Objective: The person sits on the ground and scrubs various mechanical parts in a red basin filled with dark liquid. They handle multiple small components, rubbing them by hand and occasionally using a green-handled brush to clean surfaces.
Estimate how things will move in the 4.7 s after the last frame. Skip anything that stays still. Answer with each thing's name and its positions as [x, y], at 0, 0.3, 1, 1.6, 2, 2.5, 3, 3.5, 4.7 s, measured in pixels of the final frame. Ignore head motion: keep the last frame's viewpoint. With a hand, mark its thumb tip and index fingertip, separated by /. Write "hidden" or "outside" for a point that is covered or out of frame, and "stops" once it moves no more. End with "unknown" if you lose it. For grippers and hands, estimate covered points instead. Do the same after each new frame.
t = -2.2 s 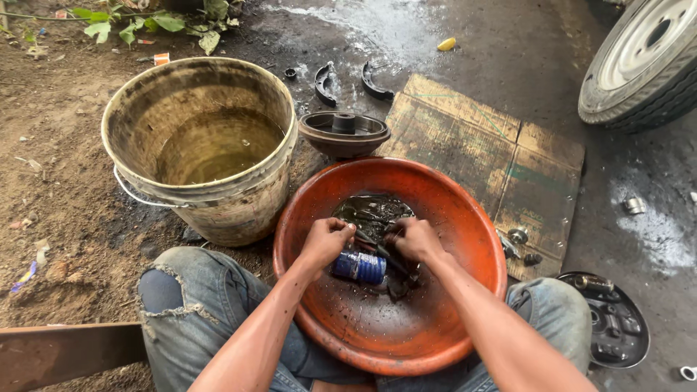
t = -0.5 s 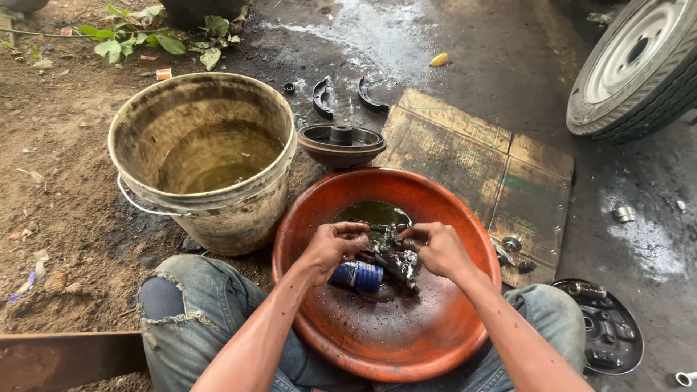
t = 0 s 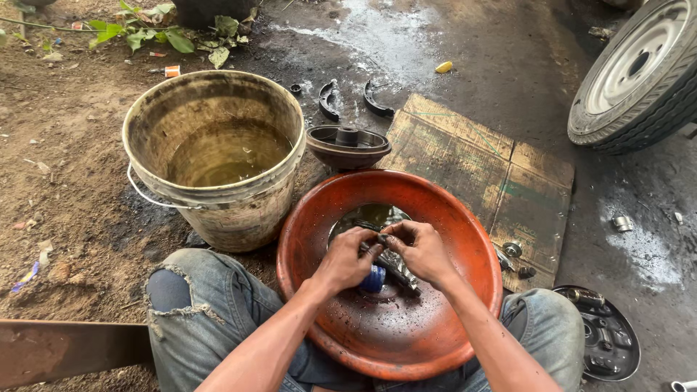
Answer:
small metal pins, springs and washers: [381, 238] [378, 239] [370, 240] [380, 246] [386, 247] [382, 250] [355, 229] [373, 244] [363, 235]
left hand: [379, 248]/[376, 235] [382, 256]/[382, 252] [375, 248]/[371, 237] [373, 257]/[374, 246] [372, 256]/[376, 247] [379, 257]/[381, 246] [349, 214]/[356, 218] [357, 221]/[367, 224] [375, 242]/[375, 230]
right hand: [387, 241]/[383, 234] [376, 244]/[374, 242] [406, 224]/[402, 224] [376, 248]/[374, 243] [413, 237]/[398, 231] [389, 247]/[385, 247] [413, 238]/[406, 238] [364, 252]/[368, 243] [411, 235]/[408, 225]

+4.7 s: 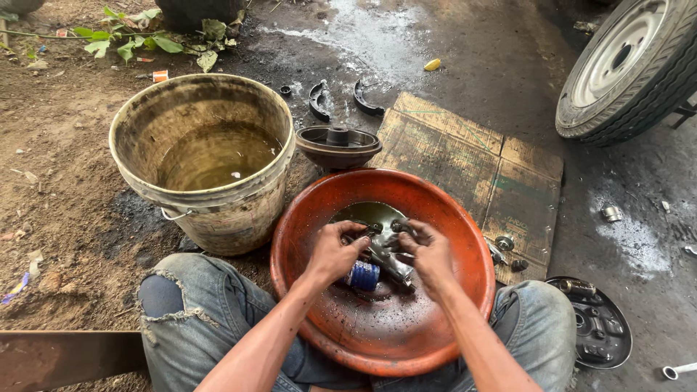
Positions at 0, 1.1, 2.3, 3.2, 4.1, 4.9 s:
small metal pins, springs and washers: [355, 235] [375, 250] [371, 251] hidden [338, 249] [335, 230]
left hand: [367, 241]/[367, 230] [371, 257]/[373, 243] [374, 263]/[372, 248] [320, 230]/[324, 224] [338, 257]/[330, 251] [343, 201]/[341, 217]
right hand: [402, 233]/[399, 224] [373, 249]/[374, 250] [380, 250]/[380, 250] [400, 249]/[395, 243] [395, 267]/[403, 261] [395, 268]/[397, 259]

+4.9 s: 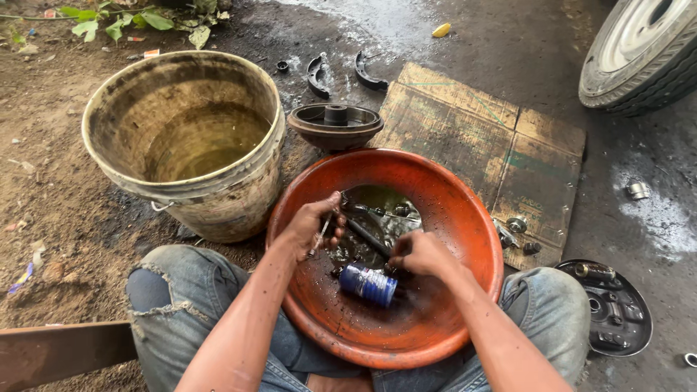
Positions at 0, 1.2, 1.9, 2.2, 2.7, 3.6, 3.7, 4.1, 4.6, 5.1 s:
small metal pins, springs and washers: [328, 225] [366, 237] [357, 252] [376, 245] [352, 238] [341, 240] [343, 240] [365, 240] stops
left hand: [335, 195]/[334, 212] [366, 240]/[367, 249] [355, 246]/[357, 248] [350, 249]/[363, 242] [350, 241]/[357, 237] [342, 236]/[336, 232] [346, 233]/[343, 233] [364, 236]/[361, 241] [364, 236]/[359, 246] [365, 235]/[362, 235]
right hand: [393, 262]/[396, 252] [375, 235]/[380, 233] [369, 255]/[369, 249] [376, 236]/[373, 240] [403, 254]/[396, 242] [395, 241]/[388, 236] [396, 240]/[390, 232] [381, 246]/[384, 238] [375, 249]/[378, 236] [371, 246]/[375, 241]

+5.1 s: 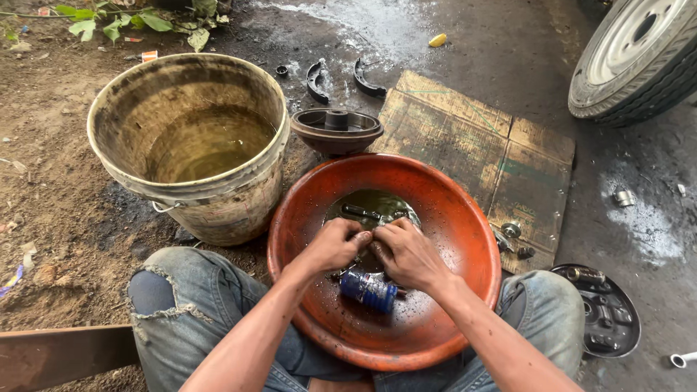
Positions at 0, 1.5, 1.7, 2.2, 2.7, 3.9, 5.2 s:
right hand: [375, 245]/[380, 241] [397, 240]/[391, 229] [379, 249]/[373, 235] [395, 230]/[390, 225] [381, 238]/[376, 249] [387, 225]/[374, 228] [378, 224]/[376, 230]

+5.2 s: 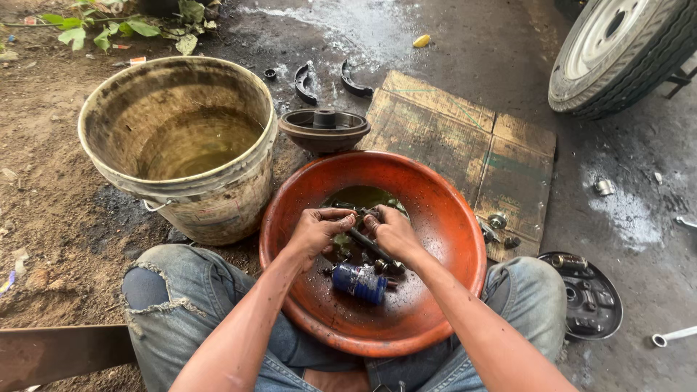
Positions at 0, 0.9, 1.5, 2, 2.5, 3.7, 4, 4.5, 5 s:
small metal pins, springs and washers: [357, 219] [331, 220] [331, 233] [331, 244] [345, 227] [348, 227] [343, 226] [344, 223] [352, 235]
left hand: [352, 220]/[355, 215] [337, 211]/[328, 211] [319, 268]/[320, 260] [328, 256]/[331, 247] [347, 233]/[355, 230] [349, 226]/[350, 231] [344, 228]/[349, 228] [344, 222]/[344, 232] [348, 225]/[348, 238]
right hand: [367, 216]/[365, 222] [376, 240]/[378, 236] [400, 242]/[392, 238] [399, 232]/[402, 233] [352, 237]/[350, 224] [394, 222]/[390, 225] [405, 241]/[403, 226] [385, 224]/[380, 212] [369, 246]/[362, 231]

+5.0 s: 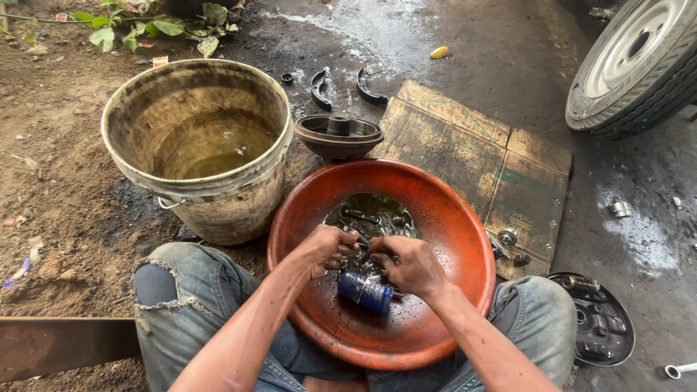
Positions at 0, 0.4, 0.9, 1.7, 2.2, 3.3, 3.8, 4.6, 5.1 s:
small metal pins, springs and washers: [359, 244] [360, 232] [356, 234] [358, 235] [353, 231] [353, 227] [364, 243] [361, 235] [361, 234]
left hand: [356, 233]/[355, 246] [360, 227]/[357, 238] [357, 226]/[353, 236] [361, 229]/[358, 237] [364, 230]/[361, 240] [355, 222]/[356, 232] [364, 234]/[360, 240] [361, 230]/[365, 227] [359, 230]/[362, 226]
right hand: [375, 256]/[369, 240] [375, 241]/[376, 242] [374, 244]/[372, 244] [375, 254]/[379, 254] [389, 242]/[389, 241] [392, 251]/[381, 248] [382, 251]/[374, 246] [369, 247]/[374, 241] [384, 237]/[373, 245]

